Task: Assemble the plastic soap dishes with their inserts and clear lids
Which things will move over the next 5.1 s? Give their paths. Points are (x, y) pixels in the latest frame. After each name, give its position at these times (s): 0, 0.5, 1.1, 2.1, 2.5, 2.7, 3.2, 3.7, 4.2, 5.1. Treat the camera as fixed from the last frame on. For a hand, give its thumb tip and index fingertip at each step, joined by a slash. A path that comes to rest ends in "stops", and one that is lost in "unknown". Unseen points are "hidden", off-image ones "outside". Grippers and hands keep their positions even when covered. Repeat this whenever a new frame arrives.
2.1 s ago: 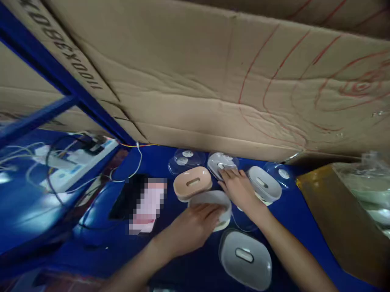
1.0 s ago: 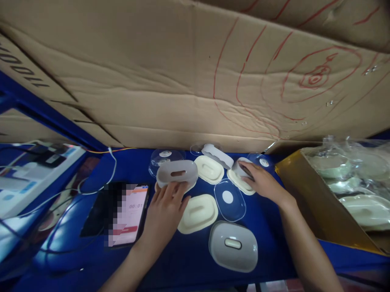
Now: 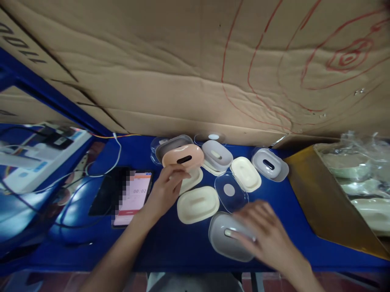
peach soap dish insert: (183, 158) (185, 171) (185, 171) (185, 171) (185, 171) (183, 172) (195, 205) (191, 212) (197, 219) (201, 213)
gray soap dish insert: (231, 235) (233, 220) (241, 215) (265, 180) stops
cream soap dish base: (198, 204) (198, 204) (198, 204) (190, 221) (188, 223) (185, 225) (179, 227) (188, 231) hidden hidden
cream soap dish base: hidden hidden (225, 246) (247, 221) (251, 232) (251, 232) (251, 232) (251, 232) (263, 245) (281, 224)
left hand: (180, 176)/(189, 179) (226, 252)/(236, 244) (211, 245)/(221, 246) (187, 241)/(187, 238) (184, 236)/(188, 217) (178, 241)/(181, 220) (180, 232)/(167, 209) (181, 230)/(185, 215) (178, 235)/(188, 223) (187, 231)/(195, 221)
right hand: (233, 229)/(231, 215) (237, 242)/(227, 226) (257, 217)/(246, 217) (243, 237)/(236, 227) (213, 217)/(199, 206) (202, 188)/(189, 180) (209, 226)/(193, 222) (210, 209)/(202, 198) (242, 259)/(233, 245) (217, 232)/(208, 225)

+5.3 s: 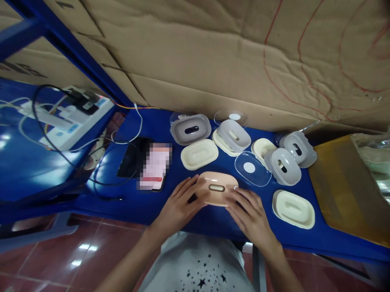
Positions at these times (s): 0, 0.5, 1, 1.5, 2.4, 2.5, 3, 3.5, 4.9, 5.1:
peach soap dish insert: (217, 188) (217, 189) (217, 190) (217, 189) (217, 188) (217, 189) (216, 189) (216, 185) (253, 173) (253, 173)
gray soap dish insert: (191, 129) (191, 129) (191, 129) (191, 129) (191, 129) (191, 129) (191, 129) (191, 129) (200, 143) (197, 148)
cream soap dish base: (199, 154) (199, 154) (199, 154) (199, 154) (199, 154) (199, 154) (199, 154) (199, 154) (205, 164) (208, 194)
clear lid with sticker: (252, 169) (252, 169) (252, 169) (252, 167) (217, 188) (216, 188) (216, 189) (216, 184) (255, 172) (255, 172)
left hand: (203, 200)/(211, 195) (201, 202)/(210, 196) (203, 203)/(210, 197) (207, 201)/(212, 191) (210, 205)/(213, 180) (210, 204)/(213, 180) (207, 205)/(210, 181) (208, 199)/(211, 177) (199, 160)/(202, 145) (198, 177)/(204, 163)
right hand: (231, 206)/(223, 200) (231, 208)/(223, 202) (227, 209)/(222, 206) (252, 184)/(248, 180) (226, 205)/(223, 187) (226, 205)/(223, 188) (225, 207)/(221, 189) (226, 201)/(222, 183) (205, 195)/(202, 176) (203, 228)/(197, 210)

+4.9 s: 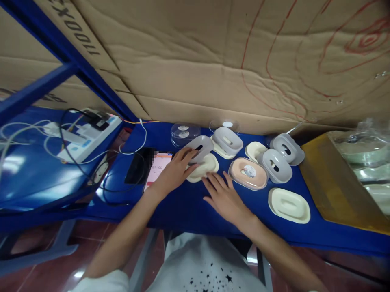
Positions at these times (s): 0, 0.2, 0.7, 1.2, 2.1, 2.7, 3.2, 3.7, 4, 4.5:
gray soap dish insert: (199, 148) (196, 152) (195, 157) (211, 192) (214, 195) stops
cream soap dish base: (204, 168) (208, 193) (203, 204) (205, 207) hidden hidden hidden hidden hidden hidden
clear lid with sticker: (225, 125) (225, 125) (225, 125) (225, 125) (225, 125) (225, 125) (227, 125) (231, 144) (227, 217) (220, 199)
left hand: (198, 164)/(200, 150) (198, 178)/(203, 165) (199, 216)/(194, 198) (211, 209)/(194, 179) (205, 210)/(208, 193) (222, 151)/(230, 146) (222, 137)/(227, 125) (212, 144)/(216, 144) (203, 211)/(204, 223) (206, 214)/(210, 190)
right hand: (205, 196)/(202, 179) (205, 225)/(198, 209) (209, 167)/(201, 160) (223, 210)/(214, 204) (223, 216)/(213, 208) (228, 214)/(224, 200) (227, 213)/(222, 200) (234, 216)/(240, 199) (230, 248)/(230, 214) (230, 215)/(224, 198)

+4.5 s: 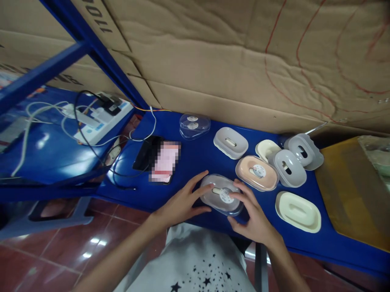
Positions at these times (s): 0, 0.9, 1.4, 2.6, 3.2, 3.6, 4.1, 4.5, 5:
gray soap dish insert: (218, 191) (215, 185) (205, 151) stops
gray soap dish insert: (289, 169) (289, 169) (289, 169) (290, 168) (230, 197) (227, 197) (216, 189) (213, 189) (220, 186)
cream soap dish base: (298, 213) (298, 213) (299, 212) (231, 205) (226, 212) hidden hidden hidden hidden
clear lid with sticker: (224, 195) (217, 185) (206, 149) stops
left hand: (208, 209)/(214, 186) (204, 198)/(206, 181) (202, 164)/(195, 146) (219, 216)/(217, 210) (214, 208)/(222, 189) (213, 208)/(223, 192) (206, 202)/(208, 195) (201, 201)/(203, 197) (211, 198)/(211, 193)
right hand: (232, 213)/(228, 195) (229, 209)/(227, 188) (279, 216)/(281, 203) (290, 185)/(290, 177) (246, 219)/(233, 211) (238, 218)/(231, 212) (241, 168)/(238, 157) (234, 151)/(233, 142) (238, 155)/(237, 144)

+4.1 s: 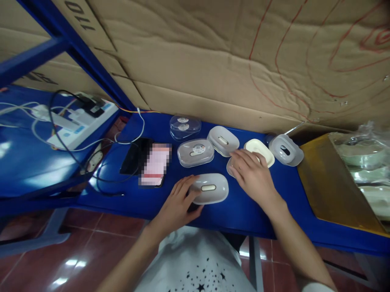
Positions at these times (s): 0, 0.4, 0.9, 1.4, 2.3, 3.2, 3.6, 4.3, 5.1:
gray soap dish insert: (286, 150) (286, 150) (286, 150) (286, 150) (286, 150) (286, 150) (286, 150) (286, 150) (273, 196)
gray soap dish insert: (209, 188) (205, 189) (213, 185) (208, 186) (206, 193) (206, 190) (201, 173) (201, 164) (201, 164)
cream soap dish base: (260, 151) (260, 151) (260, 151) (260, 151) (260, 151) (260, 151) (260, 153) (253, 215) (215, 197)
clear lid with sticker: (185, 122) (185, 122) (185, 122) (182, 122) (208, 193) (205, 190) (199, 173) (200, 163) (200, 163)
left hand: (200, 202)/(202, 195) (194, 202)/(197, 197) (205, 198)/(204, 193) (199, 199)/(200, 194) (202, 207)/(197, 171) (198, 204)/(201, 178) (197, 186)/(193, 168) (228, 227)/(237, 211) (216, 215)/(219, 199)
right hand: (232, 167)/(229, 156) (225, 151)/(224, 143) (229, 155)/(227, 144) (185, 133)/(178, 120) (211, 210)/(206, 189) (260, 176)/(253, 164) (268, 173)/(261, 165) (264, 247)/(256, 238) (302, 207)/(291, 202)

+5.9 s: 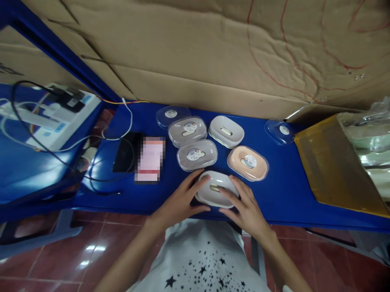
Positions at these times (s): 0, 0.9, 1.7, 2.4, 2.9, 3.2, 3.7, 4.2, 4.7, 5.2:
gray soap dish insert: (226, 131) (226, 131) (226, 131) (226, 131) (226, 131) (225, 130) (231, 180) (212, 192) (233, 162) (227, 148)
gray soap dish insert: (216, 189) (215, 192) (220, 192) (225, 186) (263, 165) stops
cream soap dish base: (223, 143) (223, 143) (223, 143) (223, 143) (223, 143) (220, 140) (223, 192) (211, 206) (213, 193) (207, 191)
clear lid with sticker: (280, 131) (279, 135) (221, 191) (226, 186) (264, 164) stops
left hand: (208, 207)/(211, 176) (201, 204)/(208, 184) (213, 209)/(212, 176) (208, 206)/(210, 179) (171, 152)/(175, 137) (179, 149)/(187, 138) (222, 203)/(203, 167) (205, 206)/(190, 174) (202, 206)/(201, 183) (198, 207)/(194, 203)
right hand: (223, 207)/(220, 188) (269, 148)/(281, 132) (221, 210)/(218, 187) (224, 201)/(224, 181) (243, 174)/(248, 154) (228, 142)/(229, 135) (241, 204)/(238, 190) (223, 212)/(222, 205) (241, 183)/(245, 175) (197, 130)/(191, 124)

